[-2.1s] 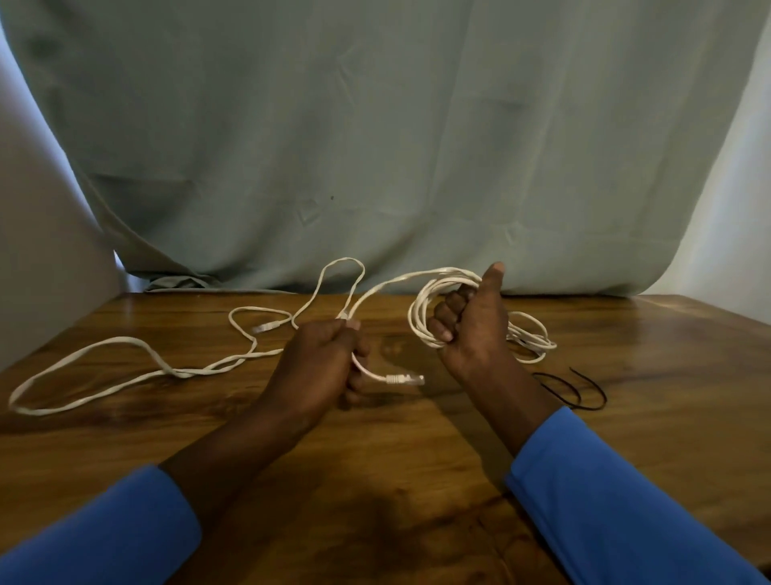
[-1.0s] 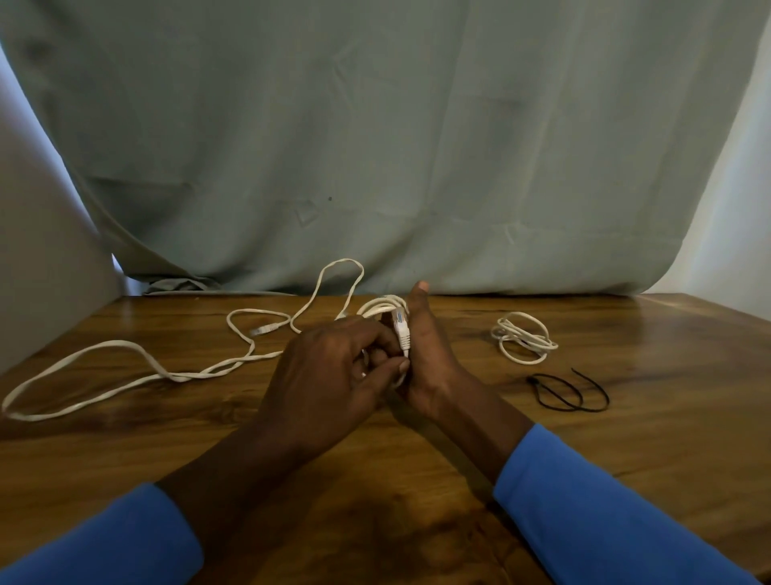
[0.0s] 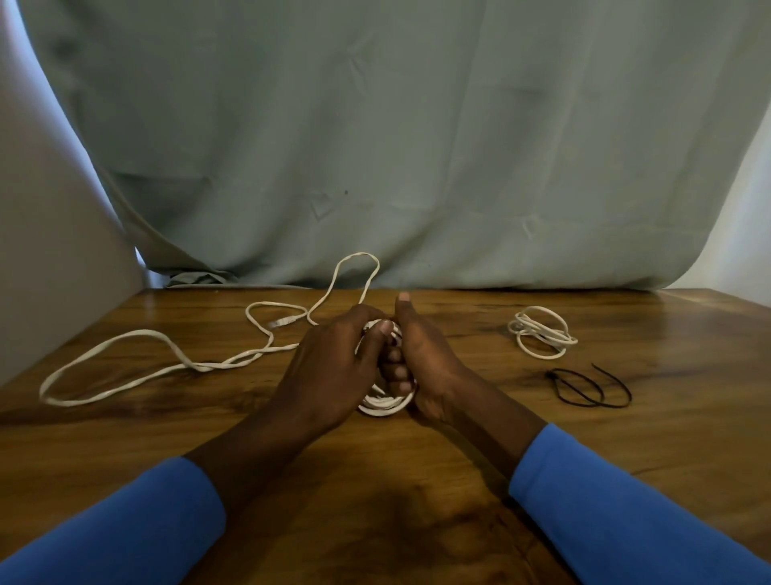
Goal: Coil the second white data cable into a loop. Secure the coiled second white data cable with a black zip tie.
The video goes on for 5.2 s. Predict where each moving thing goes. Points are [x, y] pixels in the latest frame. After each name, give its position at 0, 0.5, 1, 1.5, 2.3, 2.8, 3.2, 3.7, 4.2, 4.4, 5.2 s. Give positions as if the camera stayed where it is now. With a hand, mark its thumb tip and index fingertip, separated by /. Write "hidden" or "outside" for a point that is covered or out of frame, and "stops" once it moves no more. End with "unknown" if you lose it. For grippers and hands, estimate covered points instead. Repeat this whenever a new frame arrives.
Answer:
white data cable: [385, 368] [375, 370] [391, 355] [367, 331] [375, 356] [477, 390] [706, 438] [706, 435] [643, 430] [541, 409] [415, 333]
black zip tie: [626, 393] [626, 393] [626, 393] [626, 393] [626, 393] [626, 393] [626, 393] [616, 347] [551, 259] [462, 273] [381, 346]
left hand: [386, 319]/[394, 320] [379, 307]/[393, 322] [392, 326]/[398, 293] [358, 298]/[373, 286] [350, 306]/[379, 305] [460, 330]/[486, 328] [585, 370]/[596, 367] [604, 347]/[605, 350] [531, 288]/[536, 291] [442, 328]/[439, 323] [383, 354]/[396, 339]
right hand: [400, 294]/[381, 336] [392, 296]/[370, 335] [410, 289]/[387, 325] [386, 286]/[349, 310] [396, 292]/[366, 350] [513, 312]/[482, 377] outside/[740, 432] outside/[733, 437] [715, 365]/[663, 425] [579, 340]/[541, 379] [389, 294]/[390, 326]

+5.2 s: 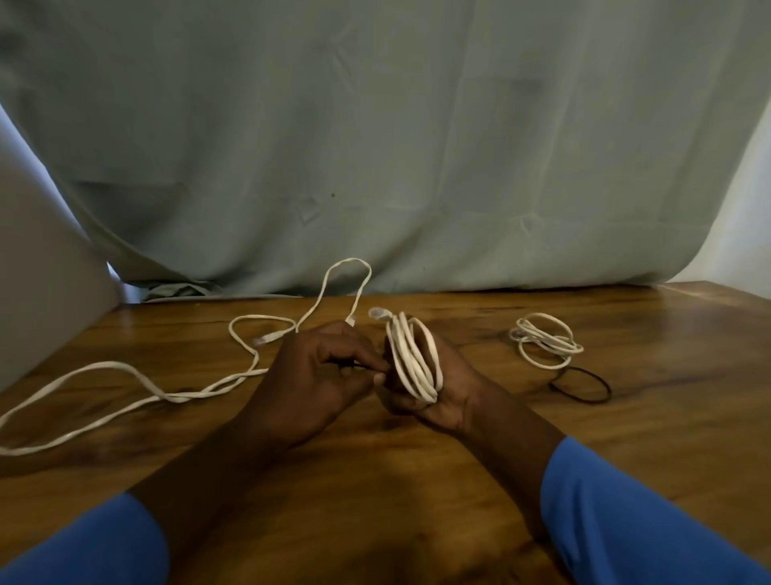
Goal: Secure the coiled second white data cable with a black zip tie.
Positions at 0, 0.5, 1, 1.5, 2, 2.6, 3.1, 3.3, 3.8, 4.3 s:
white data cable: [413, 356] [392, 385] [381, 393] [355, 406] [366, 410] [363, 410] [388, 400] [399, 392] [443, 349] [434, 356]
black zip tie: [376, 370] hidden hidden hidden hidden [334, 351] [341, 349] [349, 331] [370, 289] [377, 307]
left hand: [379, 378]/[393, 363] [380, 368]/[363, 335] [385, 360]/[376, 350] [363, 339]/[363, 341] [375, 345]/[348, 347] [354, 357]/[323, 358] [340, 369]/[330, 355] [343, 360]/[334, 362] [354, 339]/[347, 320] [399, 385]/[398, 349]
right hand: [383, 314]/[385, 347] [377, 326]/[347, 362] [388, 310]/[332, 363] [375, 309]/[317, 355] [361, 303]/[324, 379] [342, 335]/[350, 394] [359, 326]/[333, 379] [372, 328]/[373, 375] [403, 310]/[418, 344] [397, 326]/[360, 339]

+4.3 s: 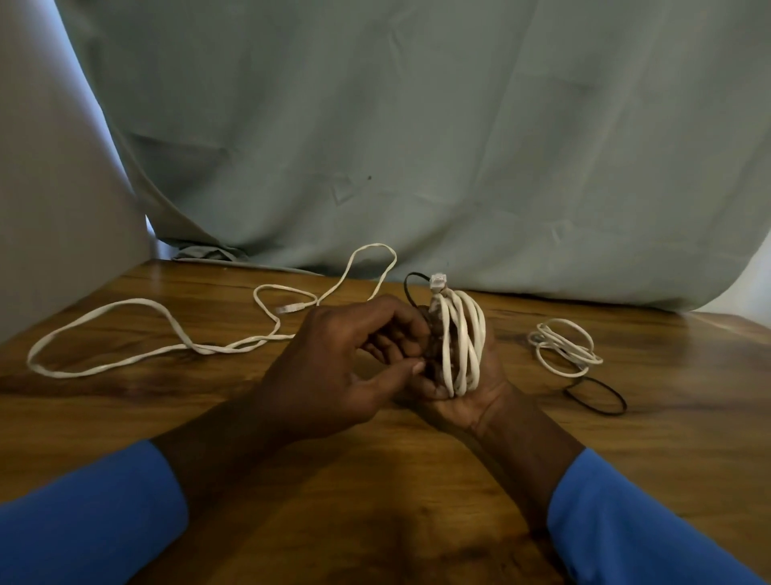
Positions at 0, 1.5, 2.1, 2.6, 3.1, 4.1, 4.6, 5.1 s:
white data cable: [459, 340] [402, 371] [446, 340] [365, 400] [374, 394] [379, 397] [381, 396] [385, 389]
black zip tie: [408, 283] hidden [403, 322] [374, 314] [373, 303] [372, 308] [372, 312] [372, 324]
left hand: [421, 363]/[425, 327] [388, 339]/[397, 324] [379, 326]/[382, 319] [364, 306]/[376, 289] [358, 301]/[364, 280] [357, 301]/[365, 282] [359, 311]/[367, 300] [365, 324]/[376, 317]
right hand: [427, 304]/[386, 315] [402, 279]/[353, 330] [447, 289]/[430, 320] [372, 327]/[380, 375] [381, 318]/[387, 375] [380, 320]/[392, 376] [377, 322]/[387, 377] [381, 308]/[371, 352]

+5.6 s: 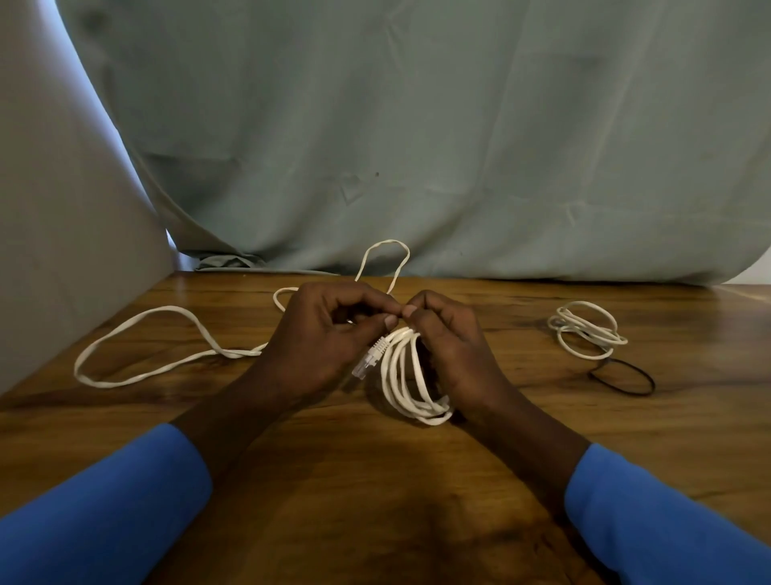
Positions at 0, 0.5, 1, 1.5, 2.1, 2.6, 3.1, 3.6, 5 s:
black zip tie: [399, 317] [404, 320] [400, 325] [400, 324] [403, 320] [392, 311] [392, 313] [391, 314] [386, 328]
left hand: [393, 319]/[402, 307] [399, 330]/[396, 302] [397, 329]/[399, 300] [394, 333]/[393, 306] [398, 328]/[396, 305] [391, 316]/[389, 285] [393, 320]/[391, 290] [390, 314]/[391, 291] [380, 334]/[382, 321]
right hand: [397, 306]/[401, 329] [411, 311]/[405, 328] [404, 312]/[402, 330] [404, 315]/[405, 331] [405, 309]/[403, 325] [407, 308]/[405, 315] [402, 315]/[402, 320] [398, 314]/[406, 322] [388, 327]/[401, 334]

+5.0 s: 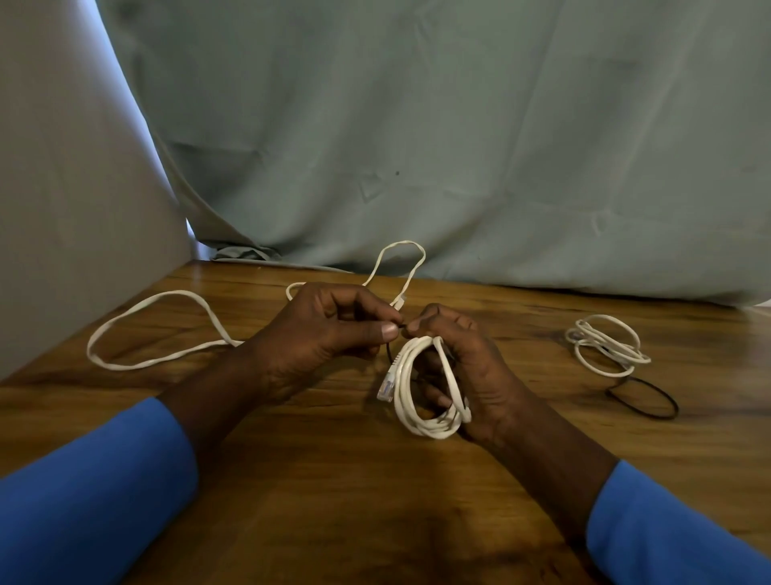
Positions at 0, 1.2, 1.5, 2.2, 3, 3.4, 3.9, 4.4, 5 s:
white data cable: [426, 386] [419, 386] [409, 387] [425, 393] [425, 391] stops
black zip tie: [398, 330] [399, 325] [393, 332] [389, 351] [397, 337] [402, 328] [403, 331] [400, 330] [396, 332]
left hand: [391, 336]/[394, 323] [391, 330]/[401, 313] [392, 324]/[398, 312] [390, 345]/[392, 329] [398, 341]/[405, 324] stops

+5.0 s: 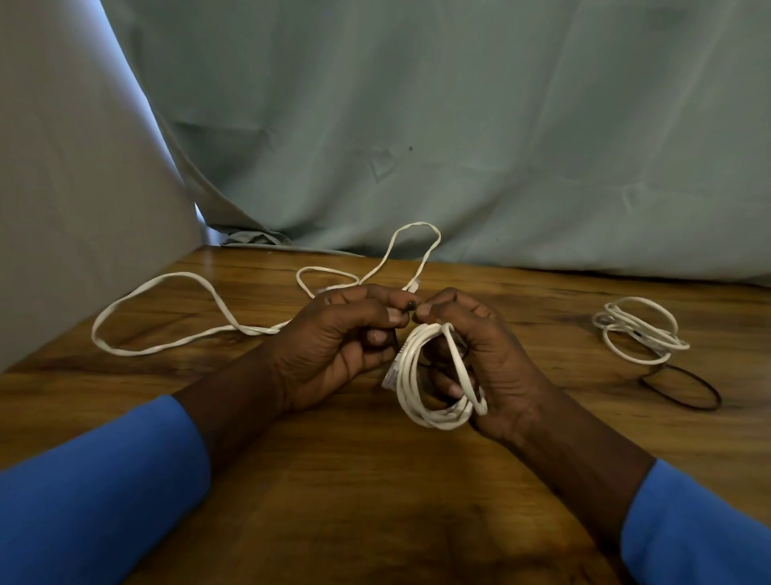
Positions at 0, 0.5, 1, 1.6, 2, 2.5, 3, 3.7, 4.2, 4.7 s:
white data cable: [437, 375] [437, 373] [435, 378] [437, 369] [430, 365] [422, 374] [424, 369] [439, 353] stops
black zip tie: [410, 316] [412, 308] [399, 326] [411, 307] [412, 305] [405, 314] [391, 309] [399, 297] [392, 299] [401, 327]
left hand: [400, 328]/[419, 307] [406, 317]/[416, 296] [393, 324]/[415, 309] [409, 310]/[415, 292] [403, 297]/[413, 292] [403, 306]/[410, 309] [375, 274]/[385, 280] [378, 261]/[380, 266] [362, 252]/[363, 256] [399, 338]/[409, 316]
right hand: [414, 317]/[421, 320] [423, 307]/[423, 310] [416, 314]/[415, 319] [418, 303]/[417, 309] [419, 304]/[419, 311] [409, 313]/[415, 322] [420, 308]/[428, 321] [438, 285]/[446, 315] [467, 265]/[436, 308] [484, 261]/[432, 309]

